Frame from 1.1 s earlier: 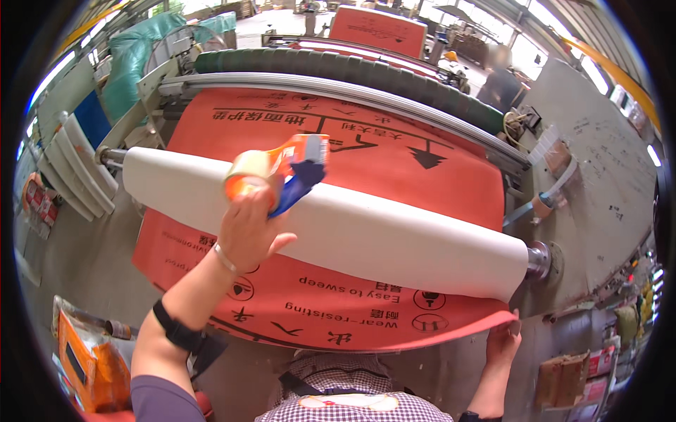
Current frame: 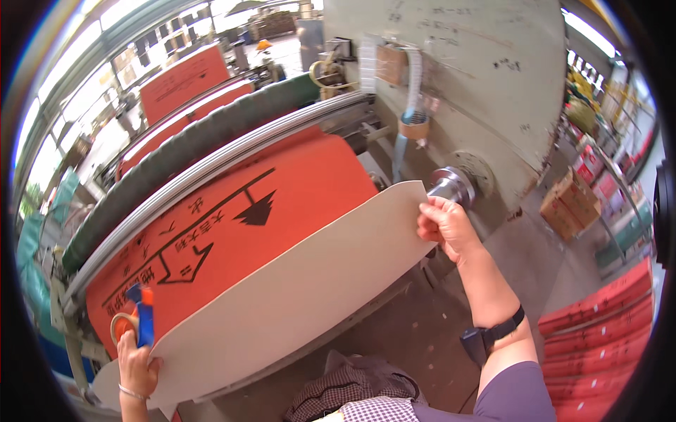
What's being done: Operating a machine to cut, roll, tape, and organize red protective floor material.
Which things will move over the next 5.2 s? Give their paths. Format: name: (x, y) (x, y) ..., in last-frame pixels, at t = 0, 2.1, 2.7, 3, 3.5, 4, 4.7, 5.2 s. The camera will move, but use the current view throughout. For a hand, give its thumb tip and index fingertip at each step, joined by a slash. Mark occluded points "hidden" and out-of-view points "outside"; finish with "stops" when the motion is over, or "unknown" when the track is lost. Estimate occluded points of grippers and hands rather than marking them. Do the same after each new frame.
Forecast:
orange and blue tape dispenser: (134, 320) (129, 297) (125, 315) (138, 311) (89, 400) (94, 401) (89, 399) (64, 342)
red floor protection sheet with white-backed rolled end: (280, 295) (338, 267) (179, 360) (152, 369) (133, 372) (179, 370) (232, 351) (175, 318)
left hand: (159, 363)/(148, 353) (158, 345)/(157, 345) (165, 343)/(153, 333) (170, 342)/(162, 336) (102, 384)/(97, 392) (107, 391)/(110, 399) (101, 398)/(103, 404) (69, 343)/(63, 334)
right hand: (430, 202)/(424, 201) (431, 242)/(433, 235) (358, 242)/(358, 224) (273, 288)/(271, 277) (287, 276)/(288, 265) (445, 196)/(439, 185) (455, 200)/(456, 195) (459, 198)/(460, 197)

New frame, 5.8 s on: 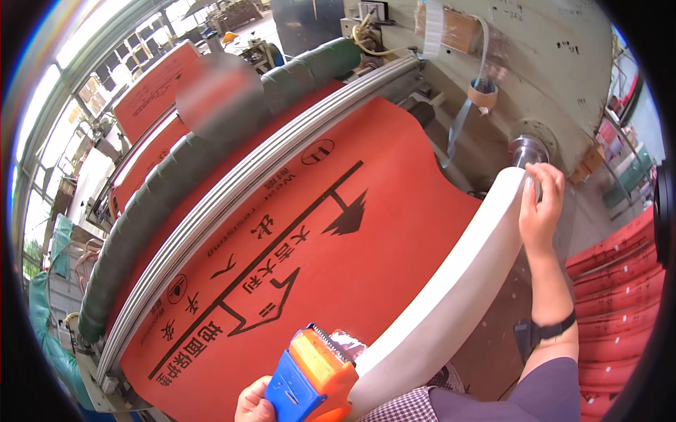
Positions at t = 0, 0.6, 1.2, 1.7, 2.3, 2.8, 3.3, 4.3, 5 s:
orange and blue tape dispenser: (312, 380) (349, 392) (305, 401) (318, 390) (305, 394) (305, 396) (300, 403) (302, 395) outside
red floor protection sheet with white-backed rolled end: (444, 306) (470, 286) (470, 286) (457, 299) (445, 312) (435, 319) (419, 338) outside outside
left hand: (266, 404)/(292, 378) outside/(313, 393) outside/(284, 408) (266, 421)/(280, 396) (260, 403)/(277, 390) (263, 398)/(281, 384) (260, 401)/(276, 386) (258, 372)/(280, 364) outside
right hand: (532, 180)/(531, 168) (375, 357)/(364, 371) (541, 155)/(541, 166) (515, 169)/(521, 176) (512, 176)/(519, 162) (531, 161)/(534, 150) (516, 185)/(513, 169) (359, 403)/(351, 366) (356, 404)/(362, 365)

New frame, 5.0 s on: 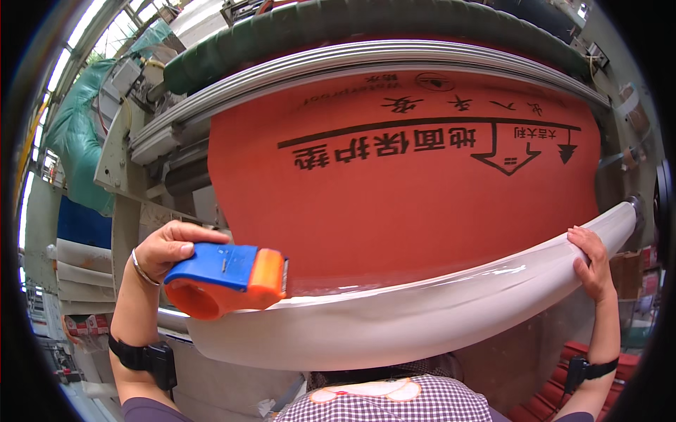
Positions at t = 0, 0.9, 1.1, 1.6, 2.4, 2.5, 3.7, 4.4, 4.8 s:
orange and blue tape dispenser: (226, 280) (230, 288) (235, 287) (244, 284) (240, 285) (233, 285) (160, 285) (160, 286) (163, 292)
red floor protection sheet with white-backed rolled end: (401, 322) (409, 320) (408, 318) (403, 319) (322, 329) (318, 327) (295, 320) (305, 325) (311, 325)
left hand: (192, 248)/(221, 237) (189, 259)/(219, 242) (200, 260)/(227, 244) (226, 254)/(248, 249) (218, 245)/(245, 252) (213, 246)/(240, 253) (134, 256)/(152, 259) (137, 257)/(152, 260) (140, 268)/(156, 269)
right hand: (573, 263)/(572, 239) (556, 261)/(557, 248) (556, 265)/(551, 255) (549, 274)/(546, 256) (308, 348)/(313, 295) (308, 348)/(313, 295) (252, 323)/(252, 286) (273, 310)/(265, 304) (277, 317)/(268, 318)

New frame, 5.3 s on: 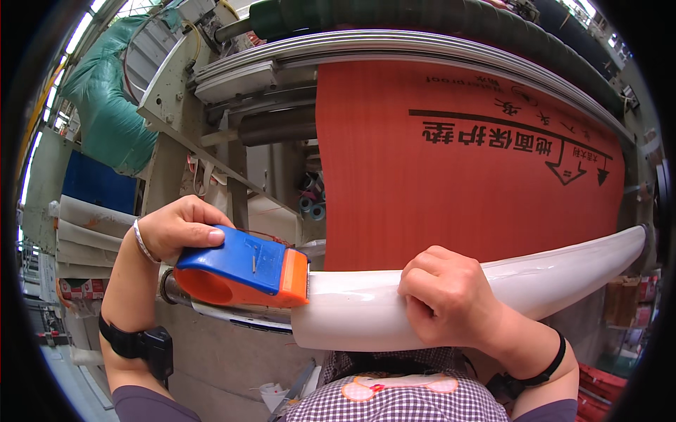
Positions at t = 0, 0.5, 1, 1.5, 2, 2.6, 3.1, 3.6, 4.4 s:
orange and blue tape dispenser: (242, 268) (245, 262) (244, 264) (241, 263) (253, 286) (190, 168) (297, 410) (336, 404) (317, 421)
red floor protection sheet with white-backed rolled end: (475, 293) (488, 295) (480, 299) (486, 301) (514, 296) (525, 297) (487, 357) stops
left hand: (221, 236)/(235, 239) (235, 230)/(245, 232) (236, 232)/(243, 236) (242, 243)/(246, 229) (285, 258)/(274, 235) (182, 169)/(152, 122) outside/(258, 419) outside outside
right hand: (420, 296)/(420, 297) (346, 338)/(351, 277) (414, 335)/(427, 272) (330, 342)/(325, 280) (333, 340)/(321, 281) (302, 334)/(296, 275) (337, 305)/(327, 318) (331, 372)/(308, 365) (316, 227)/(333, 221)

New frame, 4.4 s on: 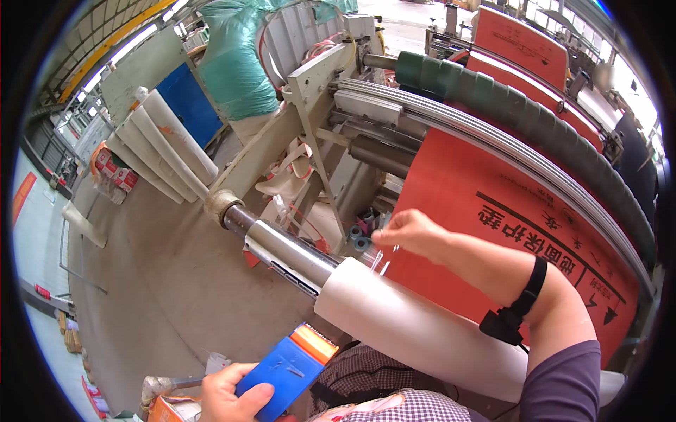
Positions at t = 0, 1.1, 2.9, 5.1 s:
orange and blue tape dispenser: (287, 371) outside hidden outside
red floor protection sheet with white-backed rolled end: (449, 346) (460, 338) (483, 267) (483, 267)
left hand: (268, 383)/(267, 367) outside unknown
right hand: (373, 238)/(384, 243) (354, 348)/(324, 311) unknown

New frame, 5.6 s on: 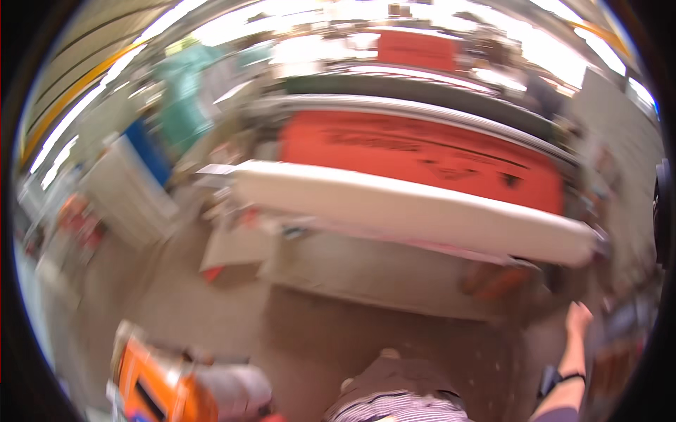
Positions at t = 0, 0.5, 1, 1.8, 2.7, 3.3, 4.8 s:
red floor protection sheet with white-backed rolled end: (423, 209) (423, 209) (417, 234) (423, 241) (451, 237) (471, 236) (512, 227)
left hand: (160, 356)/(147, 347) (381, 128)/(363, 83) (523, 269)/(541, 233) (526, 259)/(542, 214) (566, 268)/(579, 226) (571, 270)/(585, 236) (525, 258)/(513, 253)
right hand: (575, 303)/(580, 304) (565, 319)/(574, 313) (583, 252)/(587, 239) (586, 256)/(589, 244) (580, 248)/(582, 239) (578, 249)/(581, 240) (648, 264)/(653, 254)

